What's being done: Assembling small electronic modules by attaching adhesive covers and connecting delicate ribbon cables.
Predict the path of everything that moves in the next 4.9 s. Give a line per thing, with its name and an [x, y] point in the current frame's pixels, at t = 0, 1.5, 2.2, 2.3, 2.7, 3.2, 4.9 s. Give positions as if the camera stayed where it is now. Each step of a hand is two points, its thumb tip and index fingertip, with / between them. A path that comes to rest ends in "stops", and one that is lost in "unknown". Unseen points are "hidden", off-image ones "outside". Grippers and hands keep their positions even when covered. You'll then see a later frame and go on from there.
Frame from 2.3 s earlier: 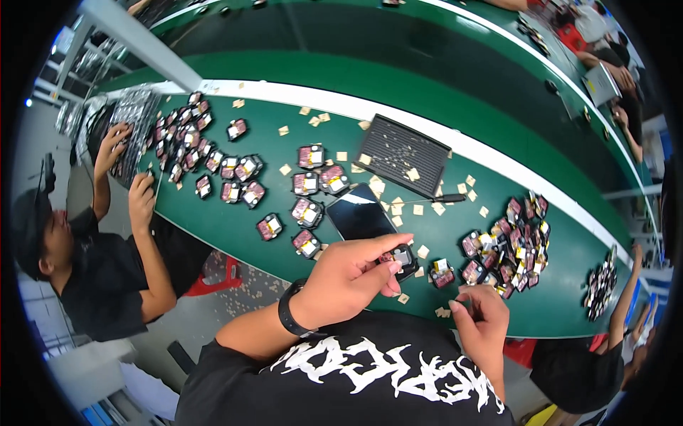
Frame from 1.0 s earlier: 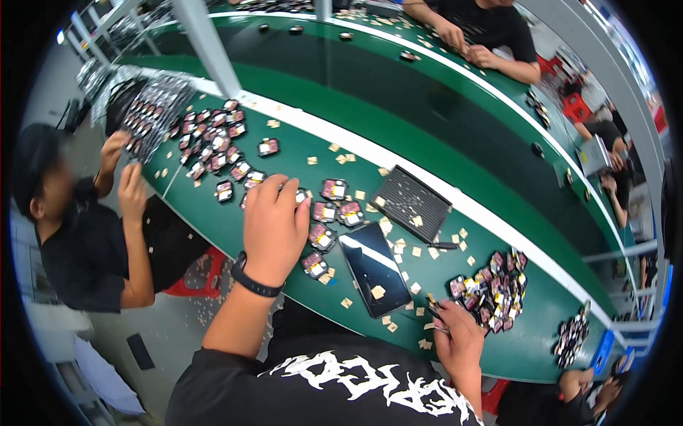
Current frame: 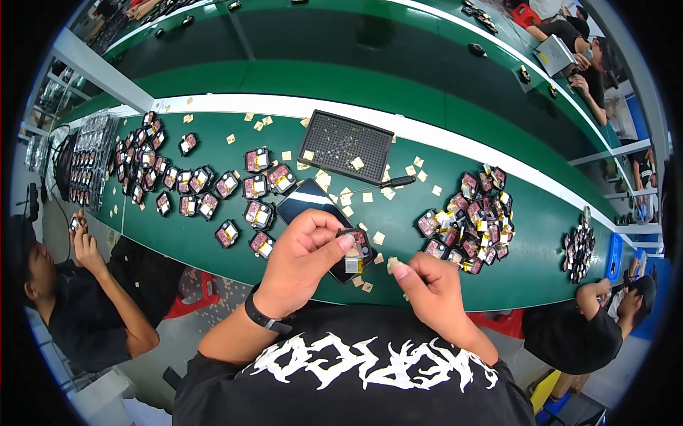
metal tweezers: hidden [387, 280] [392, 280] [391, 280] [390, 288] [393, 271] [397, 263]
black and pink module: [355, 247] [365, 255] [365, 259] [364, 260] [363, 256] [363, 254] [371, 261]
left hand: [344, 242]/[343, 225] [355, 257]/[363, 239] [352, 261]/[362, 244] [352, 261]/[361, 244] [355, 259]/[358, 243] [363, 258]/[360, 245] [370, 269]/[371, 258]
right hand: [393, 268]/[410, 286] [385, 285]/[399, 283] [382, 282]/[394, 279] [384, 283]/[395, 280] [381, 292]/[391, 270] [383, 276]/[382, 262] [383, 274]/[384, 264]

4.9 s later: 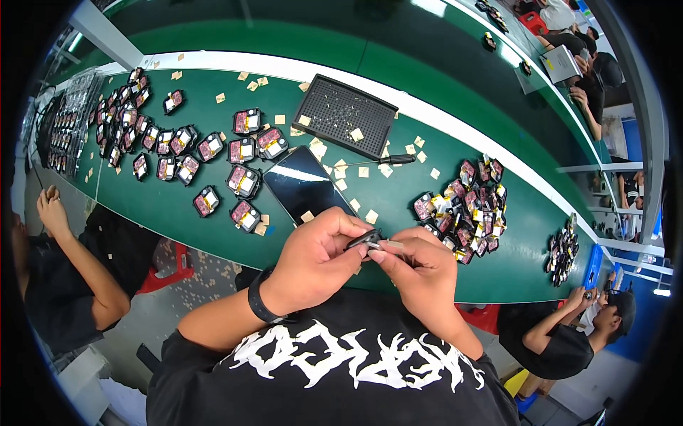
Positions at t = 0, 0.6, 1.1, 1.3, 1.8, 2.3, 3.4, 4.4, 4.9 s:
metal tweezers: [391, 246] [391, 249] [409, 271] [417, 280] [401, 300] [390, 296] [385, 298] [379, 303] [391, 298]
black and pink module: [365, 241] [369, 250] [365, 248] [365, 252] [371, 273] [373, 281] [371, 285] [370, 287] [360, 266]
left hand: [362, 249]/[364, 238] [362, 262]/[368, 246] [362, 258]/[377, 235] [355, 261]/[377, 230] [342, 284]/[385, 243] [344, 291]/[387, 256] [343, 293]/[388, 260] [340, 294]/[390, 267] [349, 275]/[377, 250]
right hand: [375, 256]/[377, 246] [373, 251]/[384, 240] [396, 252]/[399, 262] [404, 281]/[423, 290] [420, 301]/[420, 287] [413, 306]/[409, 290] [408, 309]/[404, 294] [405, 314]/[399, 296] [415, 313]/[411, 291]

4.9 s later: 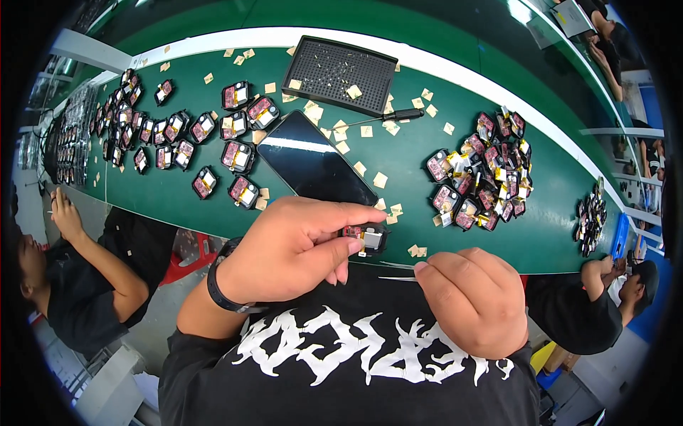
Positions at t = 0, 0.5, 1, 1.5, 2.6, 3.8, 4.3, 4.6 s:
metal tweezers: [402, 273] [376, 270] [358, 278] [402, 254] [267, 115] [295, 110] [366, 158] [401, 185]
black and pink module: [365, 237] [362, 249] [348, 259] [274, 204] hidden hidden hidden hidden
left hand: [353, 247]/[383, 218] [324, 262]/[383, 217] [309, 263]/[368, 233] [274, 218]/[276, 197] [274, 190]/[264, 149] [183, 161]/[169, 139] [203, 161]/[189, 131] [196, 161]/[183, 138]
right hand: [430, 289]/[423, 264] [406, 290]/[398, 265] [389, 301]/[377, 278] [412, 262]/[410, 249] [278, 130]/[248, 82] [287, 143]/[277, 105] [490, 209]/[494, 189] [478, 224]/[493, 197]

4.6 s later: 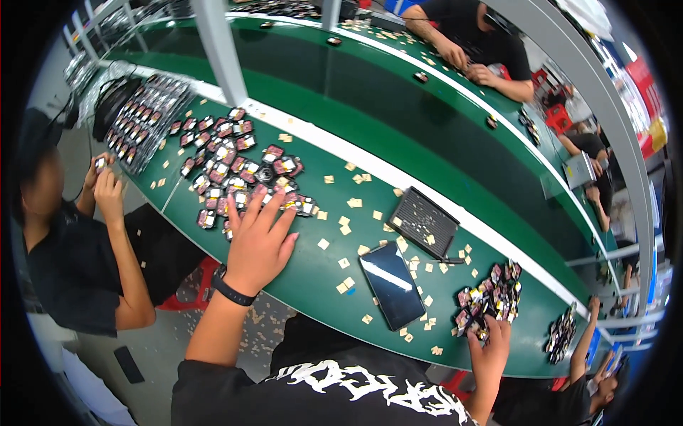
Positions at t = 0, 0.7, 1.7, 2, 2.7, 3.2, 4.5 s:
metal tweezers: [441, 302] [460, 336] [466, 337] [460, 341] [460, 345] [454, 347] hidden
black and pink module: [480, 332] [469, 327] [472, 330] [464, 335] [458, 338] [453, 334] [450, 335]
left hand: [290, 237]/[289, 214] [409, 317]/[422, 309] [448, 336]/[468, 308] [445, 334]/[464, 315] [438, 343]/[468, 315] [437, 341]/[463, 315] [434, 346]/[464, 317]
right hand: [476, 333]/[490, 316] [458, 342]/[469, 329] [466, 350]/[475, 342] [463, 355]/[470, 346] [458, 348]/[456, 345] [446, 350]/[454, 342] [448, 337]/[452, 333]

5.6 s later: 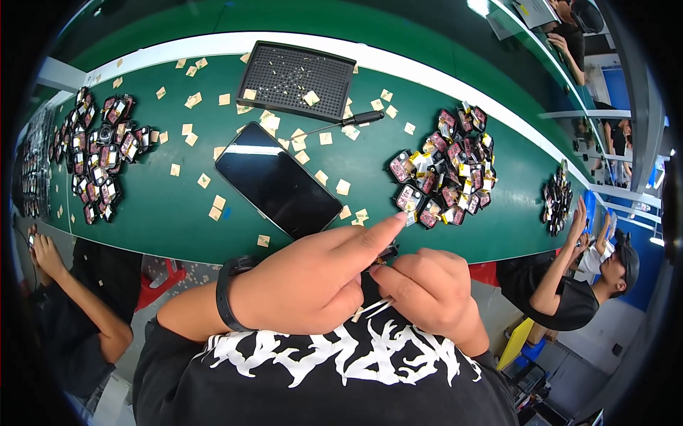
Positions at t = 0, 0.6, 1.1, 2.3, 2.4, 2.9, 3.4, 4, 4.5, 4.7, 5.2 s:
metal tweezers: [376, 308] [354, 303] [413, 172] [379, 222] [373, 226] [369, 224] [366, 230] [369, 239] [355, 245] [358, 239] [358, 231]
black and pink module: [386, 253] [374, 256] [198, 192] [138, 191] stops
black and pink module: [401, 166] [401, 166] [400, 173] [321, 210] [324, 212] [341, 221] [340, 220] [327, 233] [332, 234] [335, 230] [343, 226]
left hand: [345, 275]/[402, 215] [337, 278]/[389, 236] [199, 200]/[201, 177] [319, 227]/[333, 180] [319, 230]/[335, 180] [329, 235]/[353, 187] [328, 236]/[351, 187] [327, 246]/[351, 208] [325, 240]/[348, 206] [331, 242]/[351, 209] [337, 243]/[359, 205]
right hand: [391, 285]/[380, 268] [375, 287]/[363, 272] [406, 192]/[415, 158] [376, 236]/[377, 221] [374, 237]/[374, 223] [379, 235]/[383, 227] [376, 240]/[380, 234] [367, 247]/[374, 238] [351, 253]/[353, 235] [355, 253]/[357, 236] [354, 243]/[354, 230]

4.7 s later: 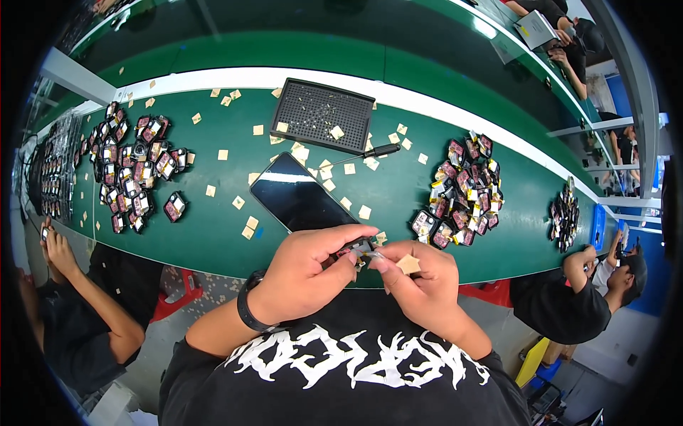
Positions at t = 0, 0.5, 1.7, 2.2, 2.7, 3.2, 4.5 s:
metal tweezers: [378, 257] [377, 249] [436, 255] [426, 244] [428, 258] [383, 266] [376, 264]
black and pink module: [357, 249] [364, 245] [327, 247] [315, 256] [203, 198] [196, 194] [196, 194]
black and pink module: [424, 224] [424, 224] [424, 224] [420, 221] [411, 230] [374, 280] [358, 246]
left hand: [354, 259]/[372, 230] [360, 260]/[379, 227] [316, 265]/[337, 217] [298, 276]/[324, 224] [199, 204]/[192, 190] [361, 257]/[378, 237] [347, 257]/[362, 225]
right hand: [375, 269]/[377, 254] [374, 260]/[374, 249] [429, 258]/[437, 245] [434, 243]/[435, 230] [427, 246]/[429, 238] [398, 272]/[398, 264] [380, 272]/[386, 267]

